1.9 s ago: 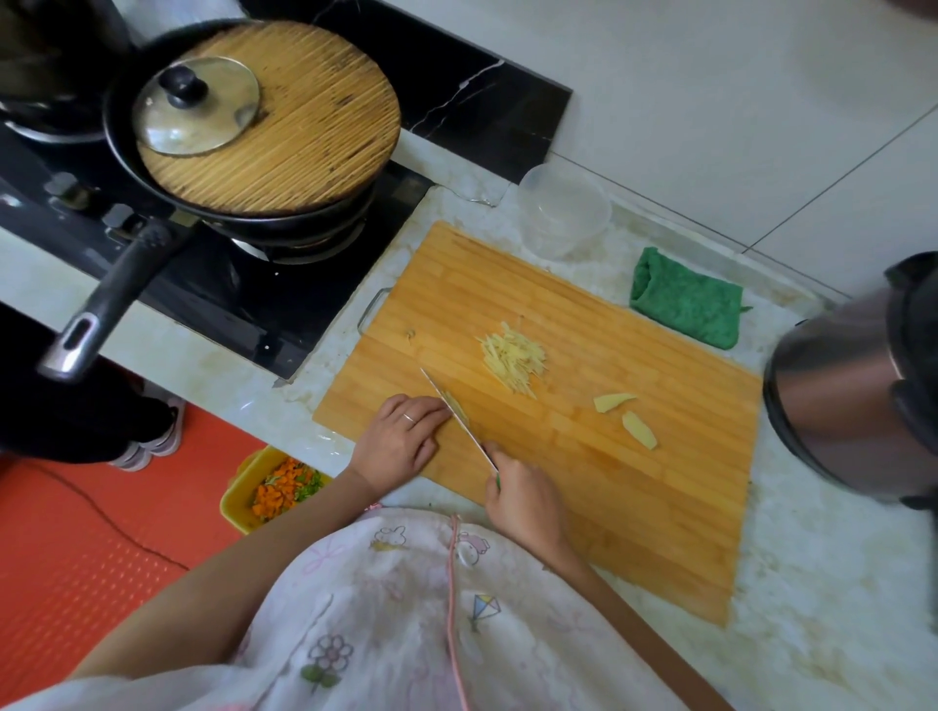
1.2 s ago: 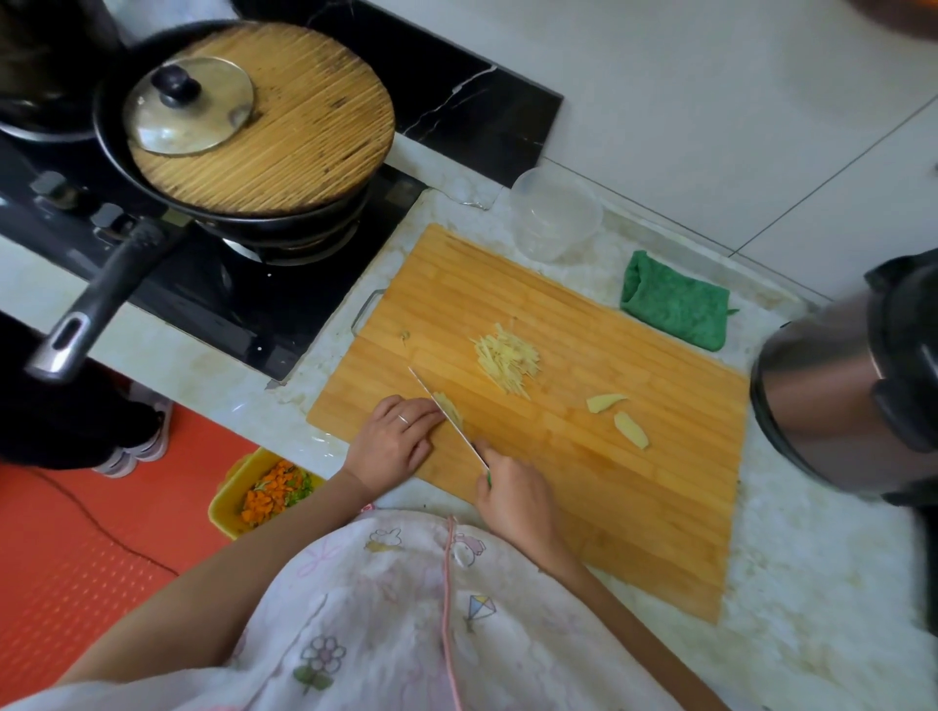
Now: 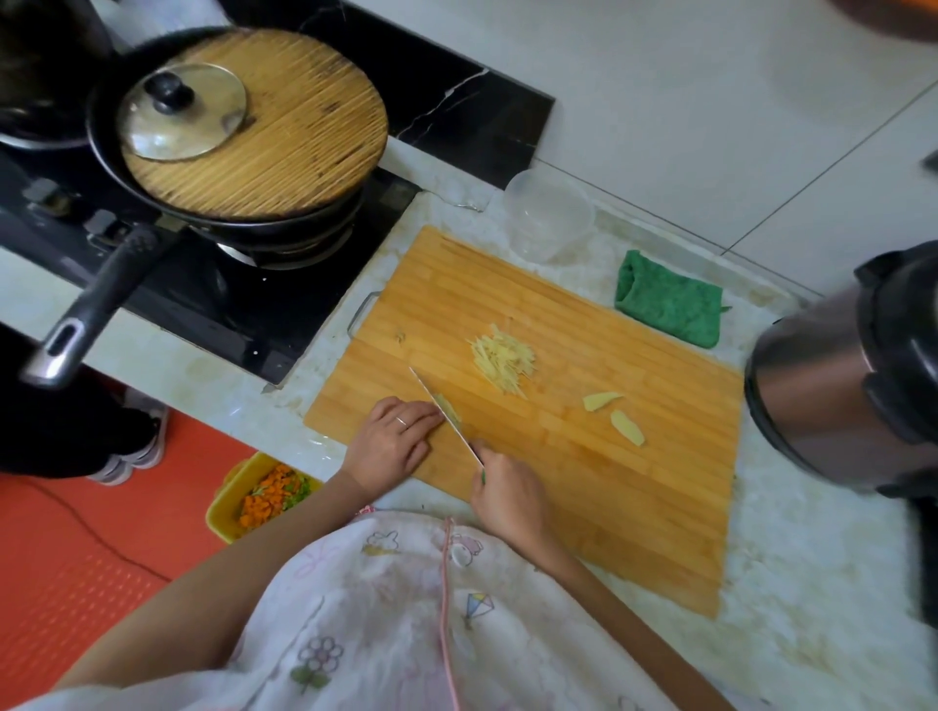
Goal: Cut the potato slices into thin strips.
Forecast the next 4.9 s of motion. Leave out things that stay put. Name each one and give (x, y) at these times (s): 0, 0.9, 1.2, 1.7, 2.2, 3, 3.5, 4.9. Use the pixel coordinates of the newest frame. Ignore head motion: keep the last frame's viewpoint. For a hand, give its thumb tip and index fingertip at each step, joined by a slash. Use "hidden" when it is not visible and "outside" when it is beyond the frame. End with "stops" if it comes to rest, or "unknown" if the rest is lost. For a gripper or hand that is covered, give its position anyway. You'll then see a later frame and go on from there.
green-handled kitchen knife: (460, 432) (466, 435) (465, 436) (462, 431) (467, 419) (465, 392) (467, 426) (464, 397)
right hand: (480, 460)/(465, 428) (487, 466)/(475, 454) (486, 467)/(475, 460) (482, 461)/(470, 438) (485, 449)/(475, 431) (477, 422)/(470, 421) (487, 456)/(485, 473) (479, 426)/(471, 425)

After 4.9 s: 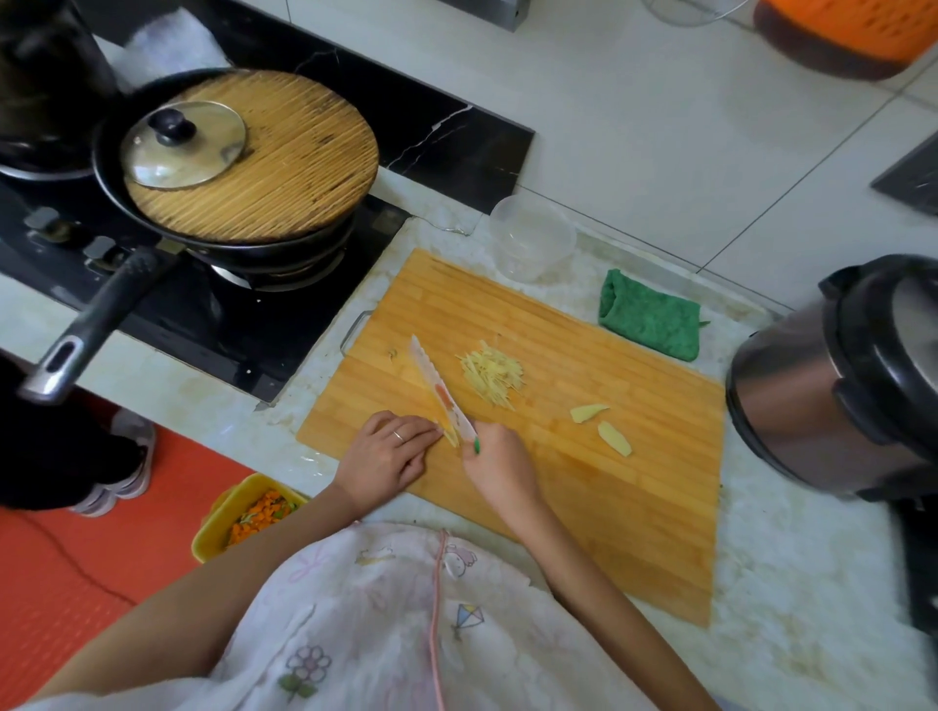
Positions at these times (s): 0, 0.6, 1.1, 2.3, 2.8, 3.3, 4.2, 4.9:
green-handled kitchen knife: (454, 410) (453, 434) (450, 433) (436, 401) (496, 406) (575, 398) (746, 474) (746, 532)
potato slice cut into strips: (450, 430) (450, 430) (450, 430) (450, 430) (459, 431) (493, 415) hidden hidden
tapered potato slice: (588, 412) (588, 412) (588, 412) (588, 412) (588, 412) (588, 412) hidden (618, 435)
left hand: (427, 442)/(439, 430) (427, 444)/(439, 432) (427, 445)/(438, 433) (426, 448)/(429, 442) (452, 420)/(445, 388) (459, 400)/(465, 375) (592, 423)/(597, 397) (616, 459)/(622, 434)
right hand: (470, 438)/(462, 438) (469, 465)/(462, 462) (465, 462)/(456, 455) (450, 431)/(443, 425) (504, 437)/(500, 457) (575, 427)/(560, 433) (724, 489)/(703, 491) (722, 554)/(706, 541)

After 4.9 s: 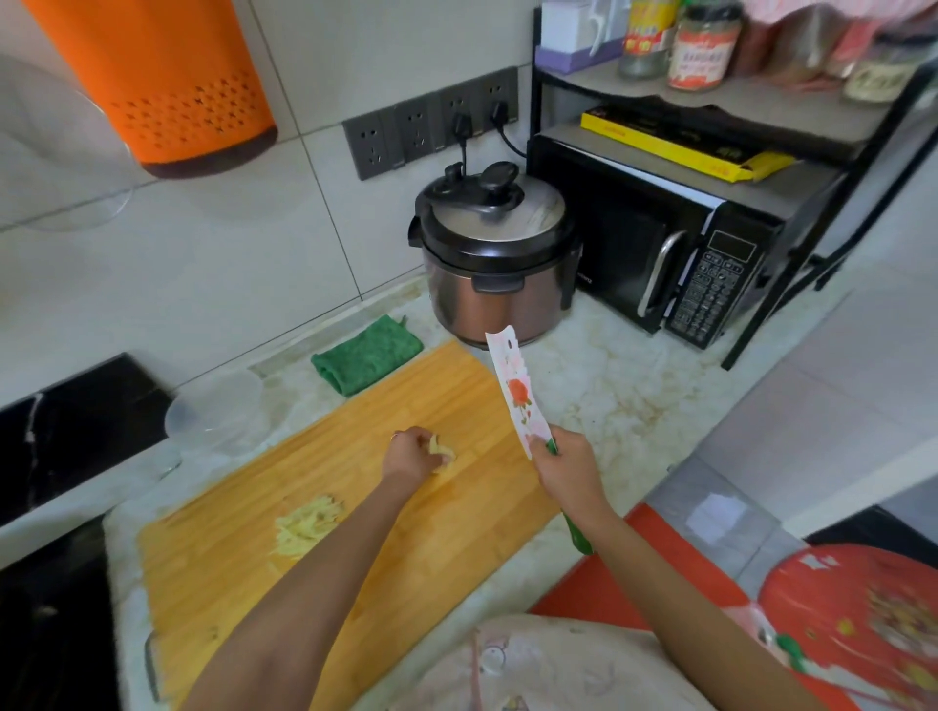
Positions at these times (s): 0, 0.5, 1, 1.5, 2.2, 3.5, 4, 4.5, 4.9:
green-handled kitchen knife: (526, 412) (506, 420) (437, 336) (334, 219) (325, 247) (258, 267) (392, 374) (487, 459) (468, 484)
tapered potato slice: (434, 444) (438, 422) (388, 354) (257, 248) (269, 277) (207, 321) (363, 438) (443, 498) (453, 499)
oblong potato slice: (444, 456) (458, 431) (406, 378) (287, 263) (277, 282) (210, 324) (368, 439) (450, 497) (457, 497)
left hand: (448, 461)/(434, 441) (447, 424)/(446, 424) (400, 364)/(398, 335) (259, 257)/(254, 257) (264, 285)/(261, 292) (226, 329)/(205, 317) (378, 466)/(382, 463) (465, 507)/(454, 502) (471, 522)/(446, 499)
right hand: (533, 439)/(521, 443) (508, 438)/(505, 404) (412, 367)/(409, 372) (307, 269)/(303, 278) (297, 294)/(284, 295) (247, 334)/(217, 305) (396, 406)/(394, 381) (523, 471)/(533, 470) (503, 492)/(502, 486)

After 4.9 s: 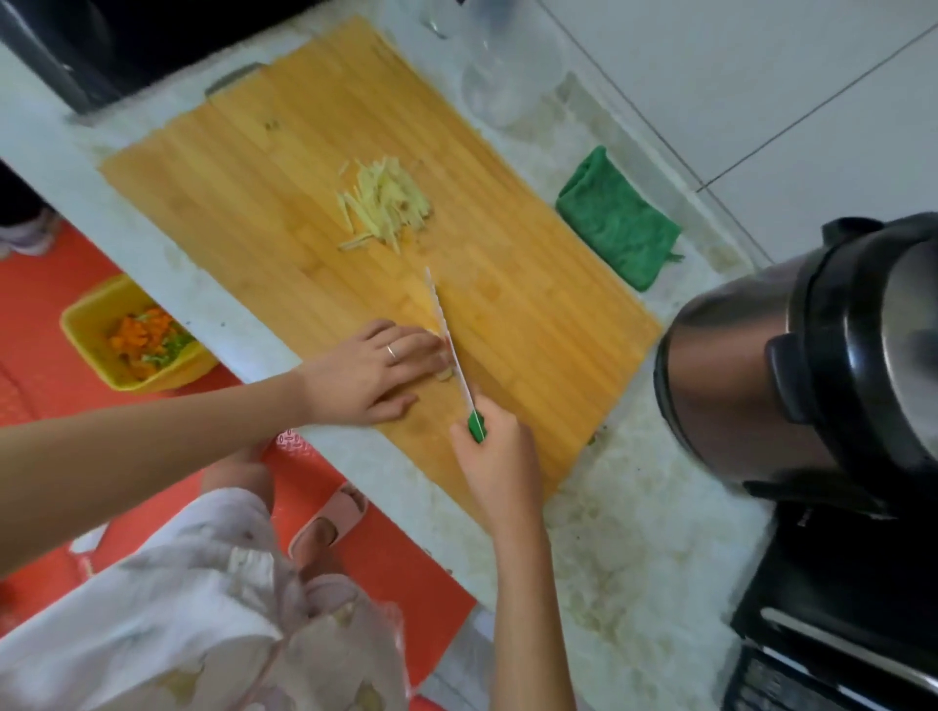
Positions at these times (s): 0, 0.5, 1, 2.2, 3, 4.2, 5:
green-handled kitchen knife: (462, 378) (469, 387) (461, 388) (499, 391) (538, 367) (491, 354) (484, 370)
tapered potato slice: (441, 362) (441, 362) (441, 362) hidden (442, 339) (445, 340) (438, 331)
oblong potato slice: (443, 368) (443, 368) (443, 368) (443, 368) (443, 368) (451, 346) (447, 339)
left hand: (419, 388)/(443, 354) (417, 378)/(440, 347) (416, 370)/(434, 347) (487, 352)/(510, 334) (435, 344)/(458, 332) (435, 334)/(444, 335) (436, 351)/(444, 328)
right hand: (459, 426)/(465, 425) (476, 421)/(471, 379) (472, 420)/(471, 365) (526, 474)/(525, 380) (543, 423)/(550, 379) (487, 393)/(486, 368) (486, 407)/(485, 376)

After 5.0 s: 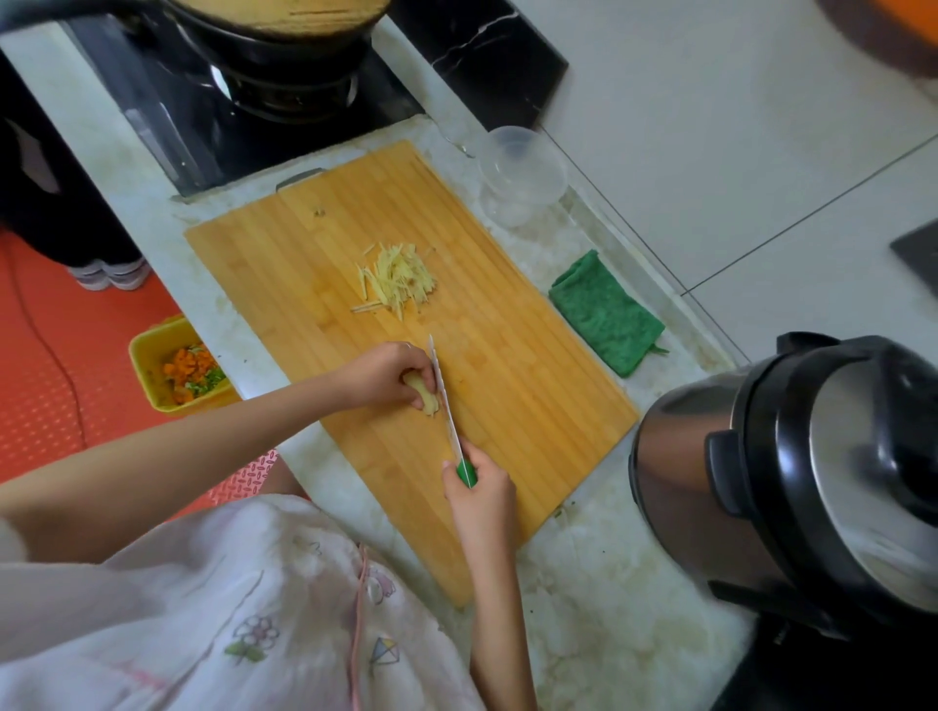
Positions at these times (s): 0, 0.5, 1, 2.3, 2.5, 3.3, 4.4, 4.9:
green-handled kitchen knife: (451, 428) (450, 425) (446, 429) (431, 428) stops
left hand: (418, 407)/(428, 388) (415, 397)/(418, 362) (407, 392)/(421, 374) (412, 390)/(419, 389) (407, 390)/(417, 389) (407, 387)/(418, 388) stops
right hand: (447, 462)/(453, 435) (445, 461)/(446, 438) (448, 464)/(445, 480) (437, 461)/(447, 422) stops

